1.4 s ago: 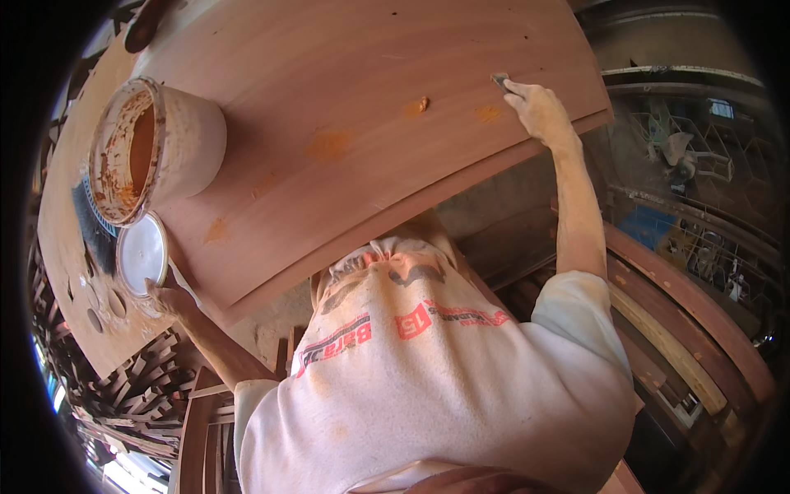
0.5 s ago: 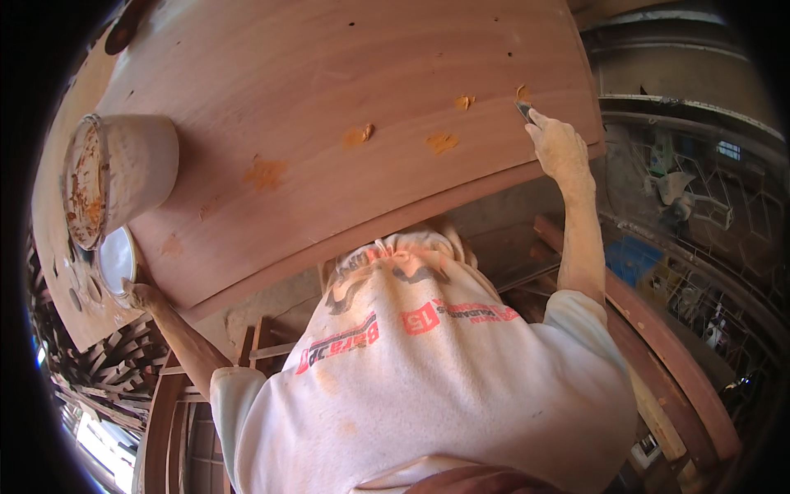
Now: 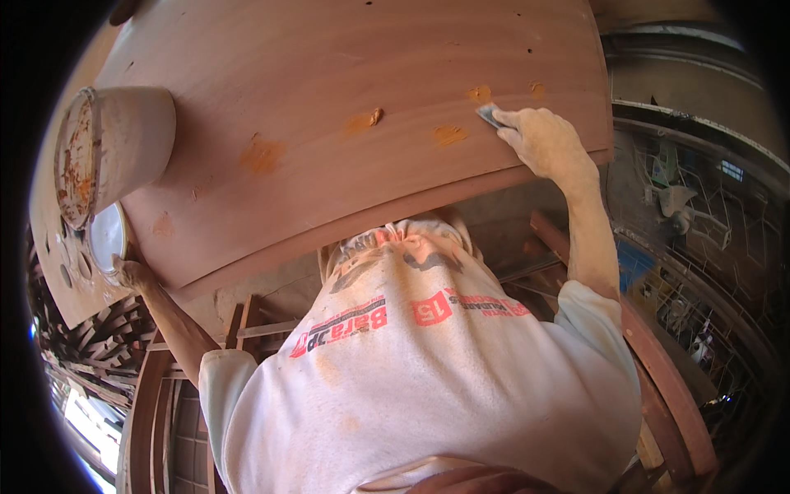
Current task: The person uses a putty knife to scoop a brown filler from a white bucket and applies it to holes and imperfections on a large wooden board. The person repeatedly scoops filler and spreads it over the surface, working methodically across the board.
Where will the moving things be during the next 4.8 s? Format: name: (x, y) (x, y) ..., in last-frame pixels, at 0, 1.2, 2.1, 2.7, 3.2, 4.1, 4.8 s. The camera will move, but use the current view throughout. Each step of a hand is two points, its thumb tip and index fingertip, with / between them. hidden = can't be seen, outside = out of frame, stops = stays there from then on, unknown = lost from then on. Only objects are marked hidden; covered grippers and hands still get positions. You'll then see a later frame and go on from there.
metal putty knife with wooden handle: (494, 117) (535, 102) (540, 64) (542, 63) (546, 61) (556, 108) (579, 107)
right hand: (504, 130)/(502, 116) (543, 114)/(537, 99) (543, 77)/(540, 67) (550, 73)/(544, 58) (551, 69)/(549, 61) (557, 117)/(562, 102) (578, 119)/(579, 108)

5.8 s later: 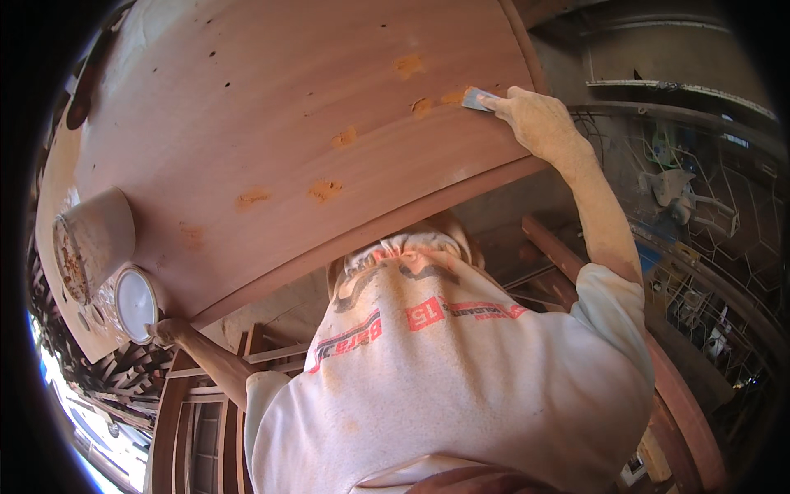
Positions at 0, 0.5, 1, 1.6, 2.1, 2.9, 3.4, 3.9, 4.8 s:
metal putty knife with wooden handle: (483, 101) (500, 97) (499, 87) (518, 105) (480, 93) (512, 183) (481, 227) (515, 184) (414, 29)
round white bucket lid: (137, 305) (134, 306) (132, 301) (133, 296) (132, 299) (131, 296) (126, 295) (132, 273) (146, 304)
left hand: (145, 323)/(154, 322) (147, 319)/(149, 319) (146, 320)/(147, 322) (148, 315)/(143, 317) (142, 321)/(147, 323) (140, 315)/(146, 312) (136, 311)/(147, 300) (142, 293)/(142, 287) (153, 331)/(154, 322)
right hand: (503, 111)/(488, 98) (514, 117)/(510, 96) (510, 111)/(505, 91) (527, 116)/(523, 100) (498, 106)/(490, 90) (504, 194)/(518, 170) (479, 231)/(484, 214) (516, 195)/(505, 201) (428, 33)/(422, 22)

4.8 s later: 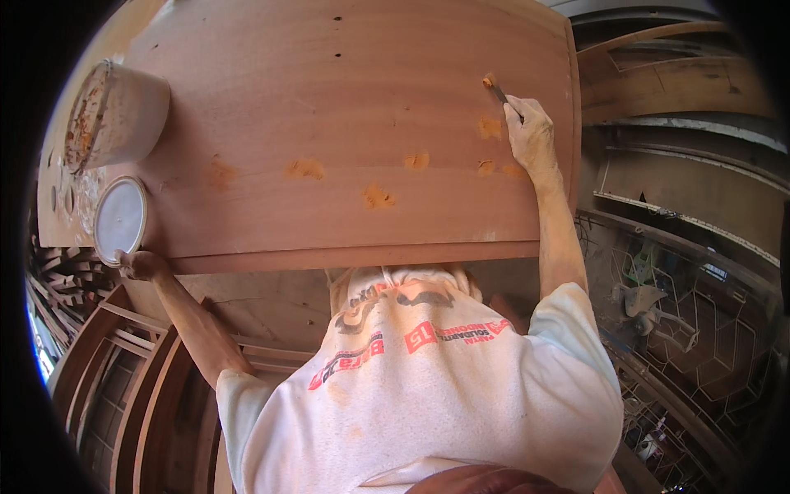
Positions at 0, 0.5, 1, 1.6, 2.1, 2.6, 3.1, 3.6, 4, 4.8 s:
metal putty knife with wooden handle: (500, 96) (505, 111) (488, 92) (496, 100) (503, 96) (415, 130) (426, 120) (422, 113) (442, 149) (493, 189)
right hand: (510, 106)/(508, 95) (514, 128)/(509, 113) (509, 108)/(502, 96) (508, 114)/(504, 101) (521, 103)/(510, 95) (435, 145)/(426, 130) (443, 135)/(434, 120) (433, 121)/(423, 106) (462, 152)/(452, 136) (505, 203)/(501, 184)

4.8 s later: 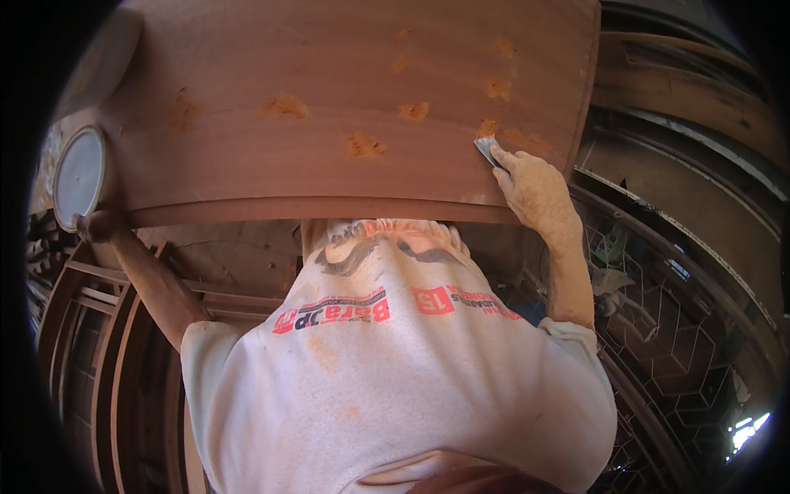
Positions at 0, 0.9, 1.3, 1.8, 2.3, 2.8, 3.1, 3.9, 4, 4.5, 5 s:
metal putty knife with wooden handle: (491, 152) (485, 151) (427, 140) (397, 134) (379, 140) (231, 29) hidden (207, 25) (265, 29) (380, 129) (313, 101)
round white bucket lid: (80, 178) (93, 158) (91, 169) (102, 163) (98, 168) (100, 164) (104, 159) (91, 159) (89, 159) (85, 157) (85, 151)
left hand: (87, 194)/(76, 206) (92, 195)/(86, 193) (102, 190)/(87, 205) (109, 189)/(93, 201) (96, 205)/(94, 200) (89, 207)/(94, 187) (93, 196)/(95, 183) (71, 199)/(78, 186) (70, 199)/(78, 187) (65, 196)/(71, 187) (65, 193)/(71, 185)
right hand: (502, 170)/(500, 148) (489, 156)/(496, 139) (435, 166)/(439, 142) (409, 160)/(405, 133) (391, 166)/(384, 142) (244, 52)/(230, 23) unknown

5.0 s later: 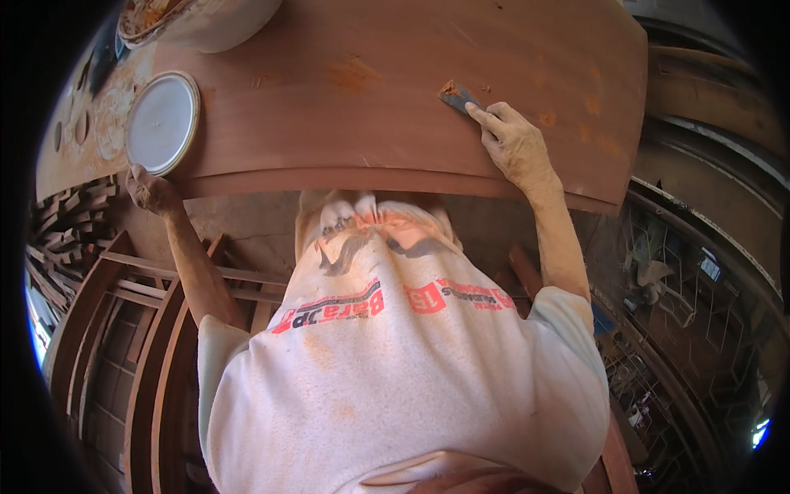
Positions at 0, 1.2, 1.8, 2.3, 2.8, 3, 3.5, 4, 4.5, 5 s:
metal putty knife with wooden handle: (464, 104) (429, 99) (359, 78) outside (415, 90) (408, 90) (328, 15) (335, 45) (316, 65) (237, 80)
round white bucket lid: (162, 125) (175, 119) (179, 117) (182, 117) (177, 119) (178, 117) (182, 113) (181, 114) (168, 129) (160, 143)
left hand: (133, 166)/(138, 162) (144, 163)/(145, 158) (145, 162)/(146, 158) (151, 162)/(151, 158) (146, 163)/(146, 160) (146, 162)/(146, 159) (150, 159)/(148, 157) (146, 161)/(148, 154) (137, 179)/(141, 165) (141, 191)/(145, 180)
right hand: (487, 129)/(470, 107) (459, 122)/(441, 100) (387, 98)/(363, 82) outside (448, 110)/(427, 88) (438, 115)/(416, 93) (356, 37)/(337, 18) (347, 50)/(333, 43) (351, 69)/(321, 64) (264, 80)/(243, 79)

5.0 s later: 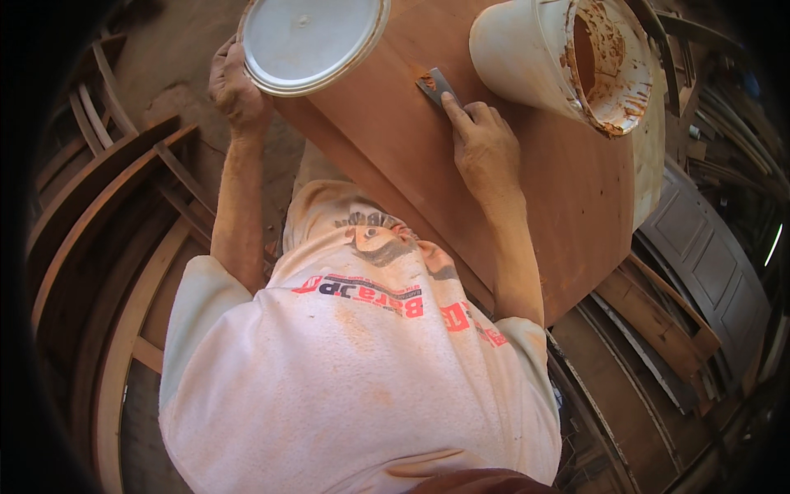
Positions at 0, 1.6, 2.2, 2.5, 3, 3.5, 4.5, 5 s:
metal putty knife with wooden handle: (441, 91) (506, 272) (531, 279) (543, 288) (541, 294) (563, 274) (566, 275) (620, 248)
round white bucket lid: (311, 30) (322, 15) (307, 1) outside outside outside outside (316, 6)
left hand: (239, 49)/(250, 39) (267, 12)/(264, 7) (257, 4)/outside outside outside outside outside (264, 2)/(252, 2)
right hand: (458, 123)/(446, 99) (496, 288)/(507, 277) (523, 289)/(531, 281) (534, 296)/(543, 290) (532, 302)/(539, 296) (555, 282)/(561, 277) (559, 282)/(565, 277) (607, 251)/(622, 248)

